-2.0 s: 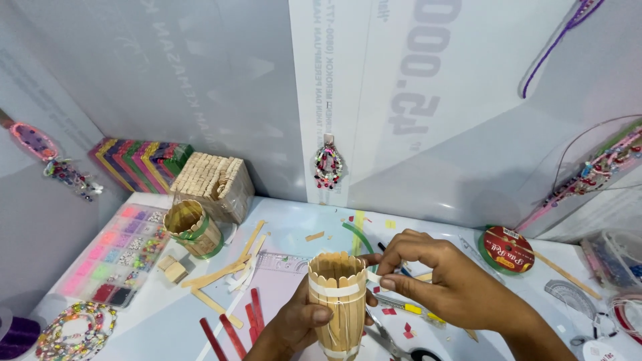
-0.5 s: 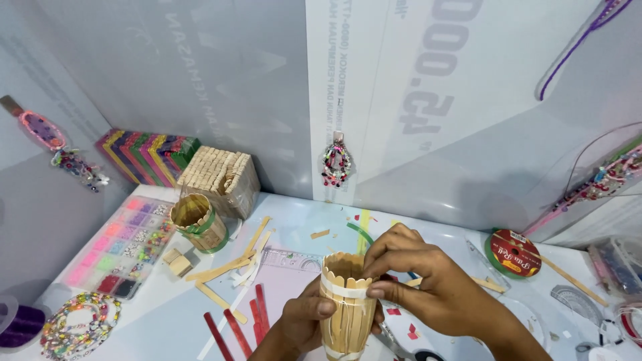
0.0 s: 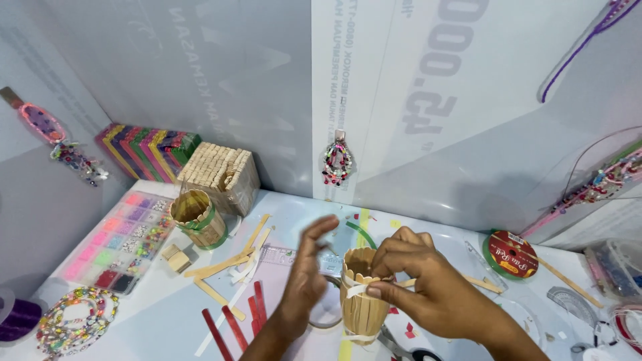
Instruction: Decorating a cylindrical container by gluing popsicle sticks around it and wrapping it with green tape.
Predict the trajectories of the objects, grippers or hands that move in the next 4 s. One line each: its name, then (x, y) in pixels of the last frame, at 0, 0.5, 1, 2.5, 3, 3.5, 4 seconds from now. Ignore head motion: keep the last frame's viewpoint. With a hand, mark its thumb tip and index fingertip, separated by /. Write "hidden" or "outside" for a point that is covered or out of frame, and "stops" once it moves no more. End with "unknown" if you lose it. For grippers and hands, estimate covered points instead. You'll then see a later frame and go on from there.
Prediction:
popsicle-stick container with white bands: (364, 297) (366, 313) (368, 319) (368, 324) (373, 326) (374, 317) (371, 314)
white tape backing strip: (358, 290) hidden hidden (371, 310) (379, 313) (375, 310) hidden
left hand: (323, 277)/(339, 223) (364, 298)/(367, 295) (370, 301)/(367, 302) (372, 290)/(378, 299) (373, 309)/(368, 310) (366, 298)/(362, 306) (380, 307)/(370, 298)
right hand: (367, 289)/(373, 293) (363, 303)/(372, 308) (369, 300)/(375, 304) (379, 310)/(386, 309) (385, 309)/(394, 311) (380, 305)/(386, 308) (373, 300)/(378, 308)

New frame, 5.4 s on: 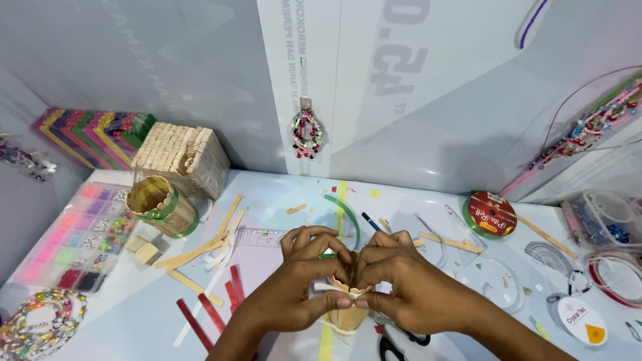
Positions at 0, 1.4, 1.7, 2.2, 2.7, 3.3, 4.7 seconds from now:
popsicle-stick container with white bands: (347, 299) (353, 313) (357, 311) (351, 307) (355, 299) (350, 306) (355, 310)
white tape backing strip: (338, 290) hidden (355, 298) (349, 295) (355, 291) (357, 296) hidden
right hand: (354, 303)/(361, 307) (366, 292)/(348, 285) (360, 295)/(360, 292) (364, 282)/(365, 296) (366, 283)/(372, 290) (361, 285)/(362, 292) (369, 282)/(359, 291)

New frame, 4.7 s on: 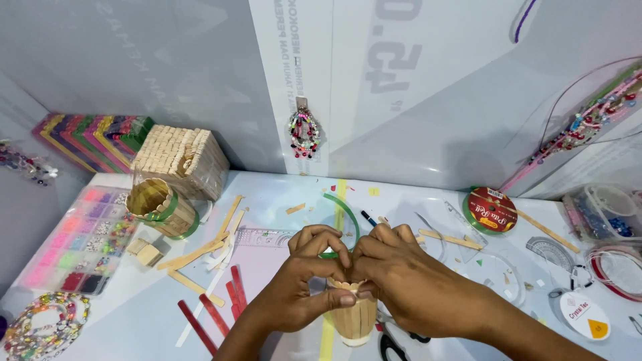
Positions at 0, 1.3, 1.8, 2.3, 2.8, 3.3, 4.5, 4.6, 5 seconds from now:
popsicle-stick container with white bands: (353, 309) (352, 306) (355, 299) (354, 301) (355, 292) (355, 289) (354, 279) stops
white tape backing strip: hidden (355, 298) (357, 293) (352, 296) (353, 292) hidden (361, 282) stops
left hand: (356, 299)/(354, 293) (353, 300)/(343, 298) (350, 296)/(338, 294) (361, 308)/(352, 299) (363, 306)/(354, 290) (361, 297)/(351, 290) (357, 288)/(347, 283) (353, 286)/(346, 279) (350, 283)/(347, 278)
right hand: (367, 281)/(357, 290) (367, 282)/(367, 294) (370, 283)/(374, 291) (380, 285)/(363, 294) (374, 278)/(371, 288) (360, 287)/(365, 286) (367, 294)/(362, 281) (382, 295)/(360, 270) (372, 271)/(373, 274)

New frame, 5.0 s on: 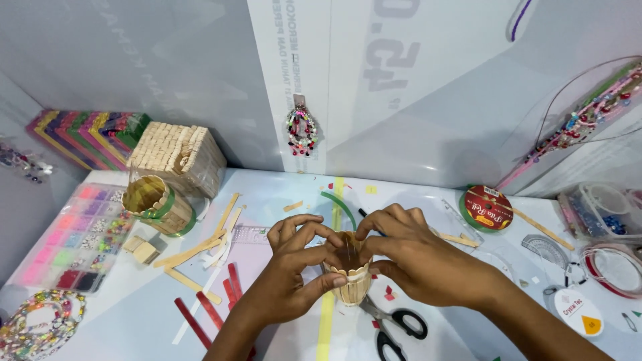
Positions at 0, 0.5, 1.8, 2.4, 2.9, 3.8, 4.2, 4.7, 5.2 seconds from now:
popsicle-stick container with white bands: (349, 271) (342, 249) (345, 252) (342, 253) (341, 253) (330, 249) stops
thin rubber band: hidden hidden (346, 252) (345, 250) (346, 245) (332, 253) (337, 260) stops
white tape backing strip: (356, 277) (347, 237) (347, 243) (345, 240) (348, 235) (335, 244) (337, 250) (337, 256) (334, 258)
left hand: (346, 279)/(343, 274) (337, 246)/(334, 245) (341, 256)/(352, 224) (328, 242)/(346, 231) (329, 241)/(348, 232) (342, 264)/(335, 221) (353, 274)/(342, 229) (356, 284)/(339, 221) (364, 276)/(328, 209)
right hand: (368, 267)/(369, 270) (379, 253)/(376, 251) (338, 283)/(342, 244) (332, 283)/(333, 249) (336, 279)/(336, 260) (363, 266)/(365, 255) (363, 259)/(367, 250) (367, 260)/(364, 266) (365, 262)/(360, 256)

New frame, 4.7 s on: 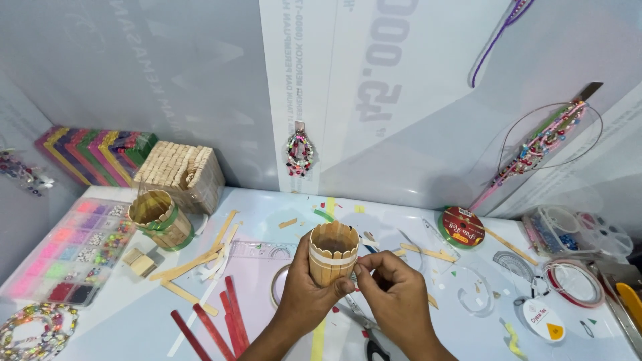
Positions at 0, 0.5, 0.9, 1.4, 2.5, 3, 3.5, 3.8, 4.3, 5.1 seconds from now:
popsicle-stick container with white bands: (333, 257) (330, 258) (329, 260) (328, 259) (322, 254) (316, 252) (307, 246) (307, 245) (307, 245) (318, 256)
thin rubber band: (336, 268) (334, 271) (334, 278) (334, 278) (330, 271) (322, 269) (318, 267) (318, 267) (310, 282) (318, 277)
white tape backing strip: (335, 262) (332, 265) (332, 273) (331, 273) (324, 265) (319, 262) (312, 255) (311, 256) (310, 253) (322, 247)
left hand: (353, 284)/(335, 232) (358, 280)/(325, 221) (355, 283)/(329, 223) (355, 284)/(326, 223) (349, 273)/(320, 221) (339, 272)/(317, 226) (333, 267)/(308, 222) (334, 265)/(308, 219) (332, 258)/(300, 217) (337, 284)/(330, 235)
right hand: (360, 268)/(357, 274) (358, 269)/(354, 264) (357, 273)/(353, 276) (361, 269)/(355, 264) (348, 267)/(345, 271) (355, 275)/(343, 276) (355, 285)/(342, 285) (356, 289)/(342, 288) (342, 297)/(335, 307) (364, 259)/(357, 253)

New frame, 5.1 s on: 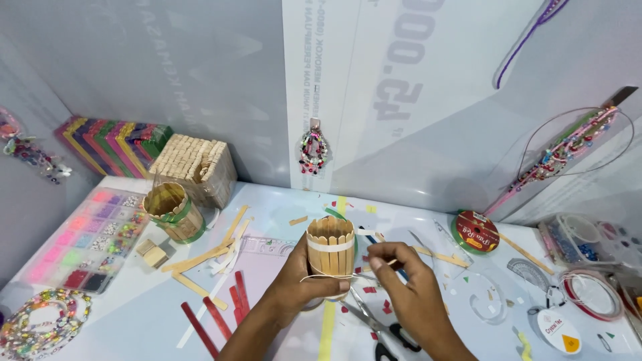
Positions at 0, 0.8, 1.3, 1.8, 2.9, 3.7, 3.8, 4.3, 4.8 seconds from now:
popsicle-stick container with white bands: (330, 255) (392, 231) (427, 215) (402, 230) (333, 252) (322, 262) (323, 265) (365, 330) (330, 271)
white tape backing strip: (334, 247) (401, 223) (448, 195) (426, 198) (336, 250) (362, 243) (364, 242) (366, 270) (352, 276)
left hand: (348, 285)/(342, 234) (363, 292)/(349, 228) (358, 313)/(360, 299) (382, 290)/(383, 274) (344, 267)/(344, 232) (338, 274)/(340, 238) (332, 278)/(348, 255) (346, 355)/(388, 318) (346, 277)/(347, 256)
right hand: (377, 260)/(369, 253) (391, 245)/(393, 216) (442, 219)/(424, 200) (431, 229)/(396, 207) (345, 292)/(370, 245) (386, 248)/(382, 255) (390, 245)/(386, 251) (354, 236)/(355, 242) (380, 322)/(395, 337)

